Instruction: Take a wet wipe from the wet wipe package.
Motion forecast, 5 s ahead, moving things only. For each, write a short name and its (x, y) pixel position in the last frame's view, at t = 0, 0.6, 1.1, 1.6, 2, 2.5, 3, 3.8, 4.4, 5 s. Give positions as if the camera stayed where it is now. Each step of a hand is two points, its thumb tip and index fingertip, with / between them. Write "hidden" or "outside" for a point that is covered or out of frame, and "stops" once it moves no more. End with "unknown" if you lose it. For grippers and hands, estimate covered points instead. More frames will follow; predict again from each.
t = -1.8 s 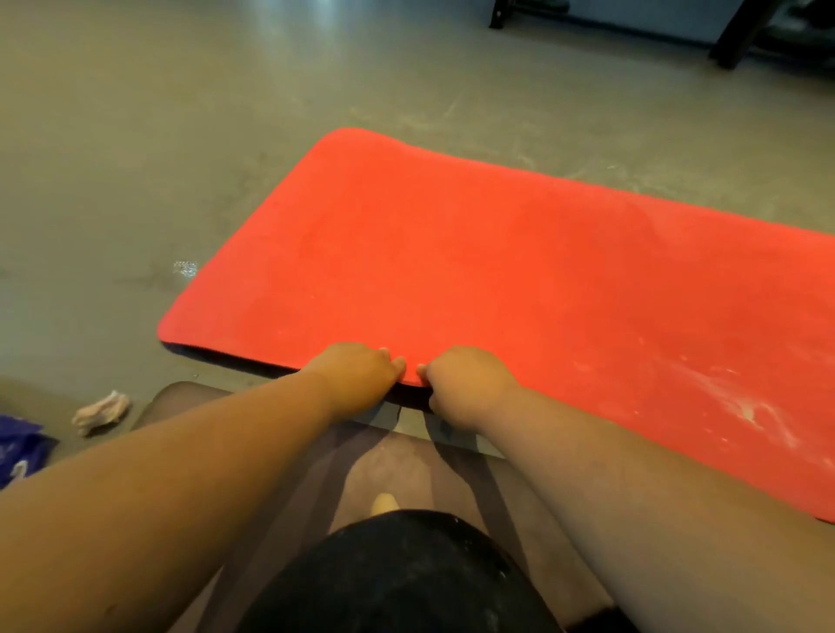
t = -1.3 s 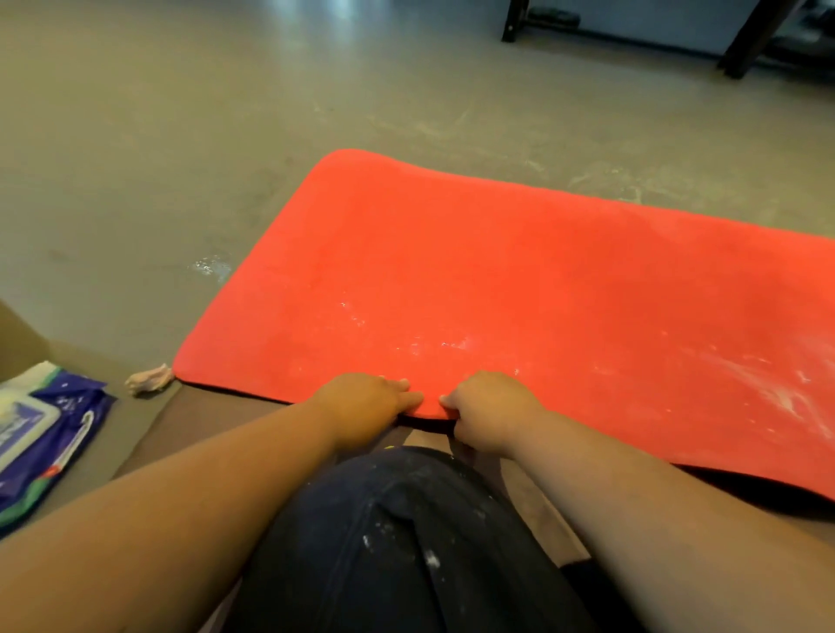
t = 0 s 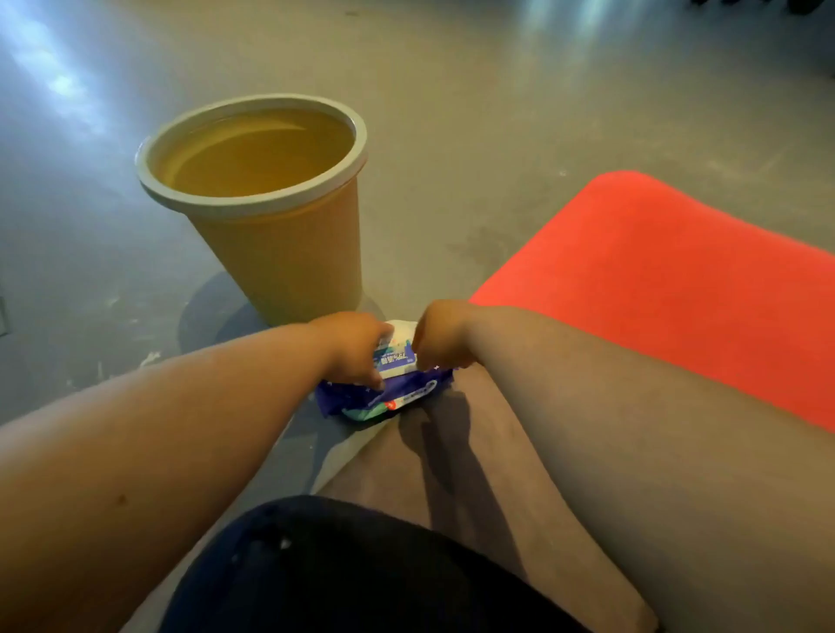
blue and white wet wipe package: (389, 369) (384, 373) (392, 367) (387, 369) (388, 367) (387, 367) (385, 369) (390, 366) (465, 399) hidden
white wet wipe: hidden hidden hidden hidden hidden hidden (409, 323) (455, 337) (608, 261) outside
left hand: (386, 381)/(384, 343) (402, 389)/(364, 342) (401, 339)/(398, 363) (400, 355)/(385, 345) (372, 356)/(367, 351) (370, 316)/(367, 318) (376, 306)/(379, 306) (385, 353)/(376, 349) (594, 225)/(578, 247) outside
right hand: (419, 365)/(420, 354) (419, 389)/(410, 357) (415, 382)/(409, 340) (416, 354)/(400, 342) (414, 371)/(400, 342) (416, 371)/(399, 340) (421, 330)/(416, 336) (460, 338)/(440, 342) (616, 261)/(614, 258) outside

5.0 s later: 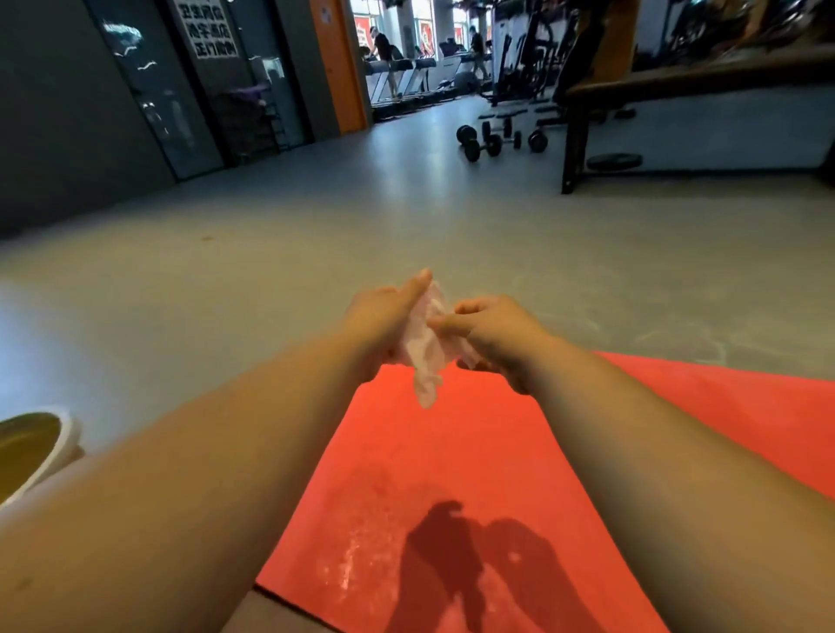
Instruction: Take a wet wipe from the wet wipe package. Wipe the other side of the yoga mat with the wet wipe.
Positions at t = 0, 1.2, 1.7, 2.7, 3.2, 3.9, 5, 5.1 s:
white wet wipe: (428, 342) (355, 364) (392, 378) (412, 357) (394, 357) (417, 333) (407, 337) (374, 349)
left hand: (433, 271)/(429, 311) (329, 362)/(331, 363) (351, 393)/(356, 389) (362, 376)/(355, 376) (361, 376)/(356, 375) (354, 376)/(355, 377) stops
right hand: (427, 324)/(436, 327) (367, 357)/(361, 344) (398, 382)/(399, 381) (415, 363)/(409, 363) (396, 359)/(391, 361) (417, 336)/(422, 339) (412, 343)/(409, 343) (379, 353)/(375, 352)

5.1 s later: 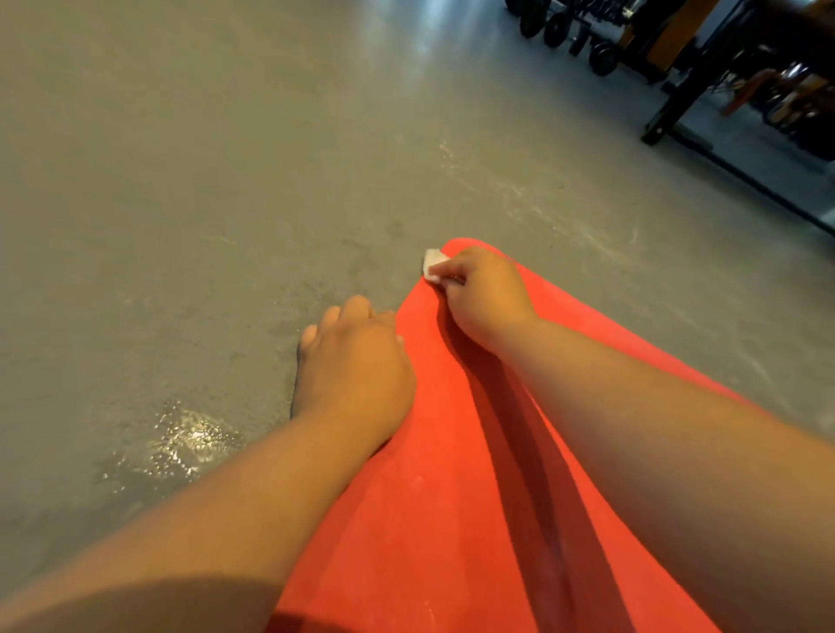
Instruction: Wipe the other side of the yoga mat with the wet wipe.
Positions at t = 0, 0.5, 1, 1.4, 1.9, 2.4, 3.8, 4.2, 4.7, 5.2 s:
white wet wipe: (434, 265) (454, 243) (454, 236) (426, 253) (428, 312) (382, 366) (342, 380) (410, 408) (428, 405) (438, 376)
left hand: (397, 327)/(392, 325) (391, 336)/(389, 335) (389, 327)/(381, 334) (389, 328)/(389, 330) (369, 330)/(398, 314) (351, 384)/(356, 356) (318, 365)/(346, 319) (394, 392)/(383, 380) (438, 402)/(428, 391) (553, 462)/(535, 453)
right hand: (446, 280)/(431, 271) (460, 261)/(453, 261) (477, 256)/(459, 237) (446, 265)/(424, 259) (445, 333)/(427, 334) (407, 385)/(387, 396) (357, 405)/(330, 396) (573, 475)/(549, 422) (576, 497)/(553, 435) (579, 499)/(552, 438)

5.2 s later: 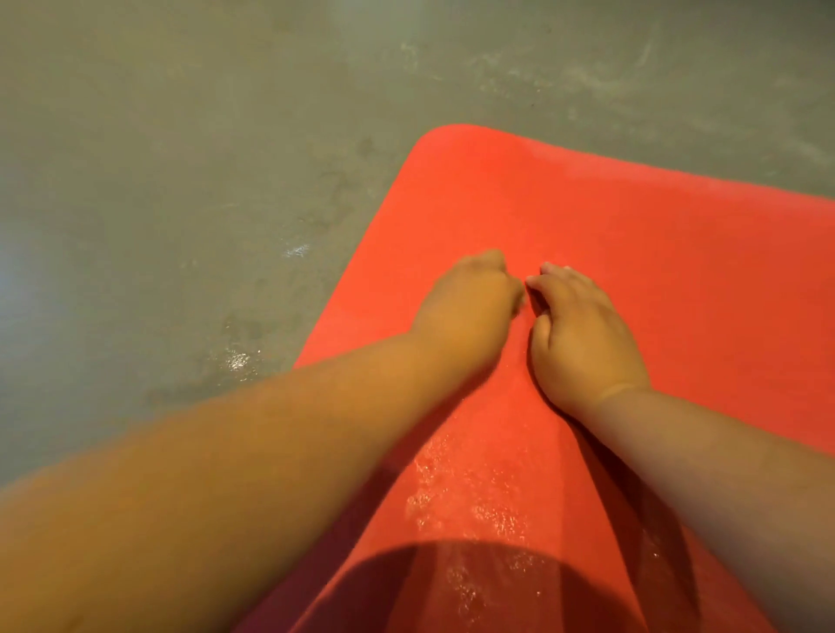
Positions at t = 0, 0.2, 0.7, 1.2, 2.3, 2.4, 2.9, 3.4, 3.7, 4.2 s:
white wet wipe: (418, 257) (421, 248) (369, 285) (324, 338) (368, 343) (436, 301) (423, 349) (398, 392) (347, 392) (335, 382)
left hand: (520, 294)/(512, 295) (413, 245)/(404, 250) (352, 279)/(354, 279) (307, 337)/(306, 342) (257, 434)/(240, 482) (255, 433)/(245, 461) (233, 498)/(230, 470) (210, 490)/(192, 444) (210, 496)/(192, 444) (204, 498)/(190, 444)
right hand: (548, 318)/(531, 280) (547, 316)/(531, 279) (549, 317)/(535, 282) (512, 384)/(502, 335) (385, 356)/(372, 354) (447, 309)/(439, 284) (428, 355)/(417, 345) (393, 390)/(395, 382) (345, 391)/(350, 388) (340, 380)/(335, 373)

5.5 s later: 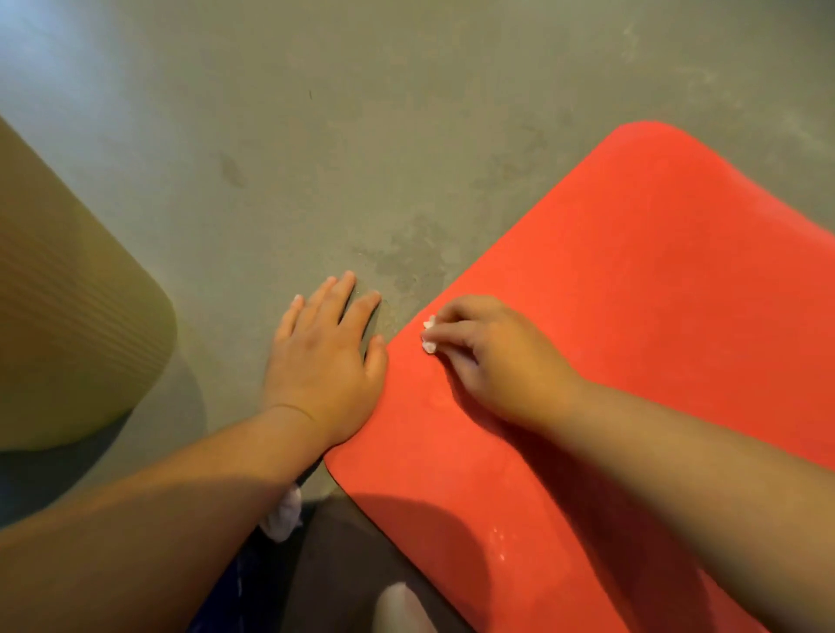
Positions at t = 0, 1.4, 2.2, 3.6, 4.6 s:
white wet wipe: (429, 337) (465, 451) (542, 485) (440, 371) (378, 424)
left hand: (377, 337)/(371, 299) (373, 336)/(373, 296) (552, 540)/(589, 451) (432, 366)/(439, 363) (372, 426)/(371, 424)
right hand: (434, 347)/(425, 350) (496, 464)/(485, 454) (560, 522)/(577, 511) (557, 457)/(542, 448) (553, 455)/(544, 451)

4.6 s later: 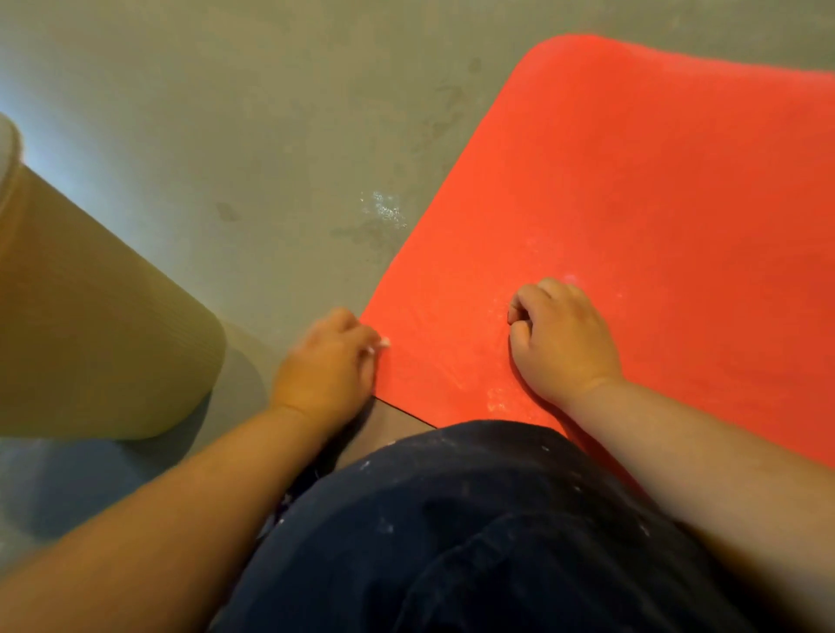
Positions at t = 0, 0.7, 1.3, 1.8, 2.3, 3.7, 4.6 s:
white wet wipe: (382, 343) (422, 384) (425, 346) (456, 385) (417, 337) (528, 448) hidden
left hand: (376, 344)/(379, 348) (412, 381)/(409, 388) (420, 347)/(418, 353) (455, 387)/(458, 390) (363, 383)/(357, 334) (439, 341)/(416, 272) (439, 339)/(418, 263)
right hand: (527, 324)/(519, 323) (524, 322)/(517, 324) (521, 321)/(517, 322) (522, 323)/(518, 323) (424, 363)/(416, 328) (546, 446)/(532, 455) (570, 504)/(562, 510)

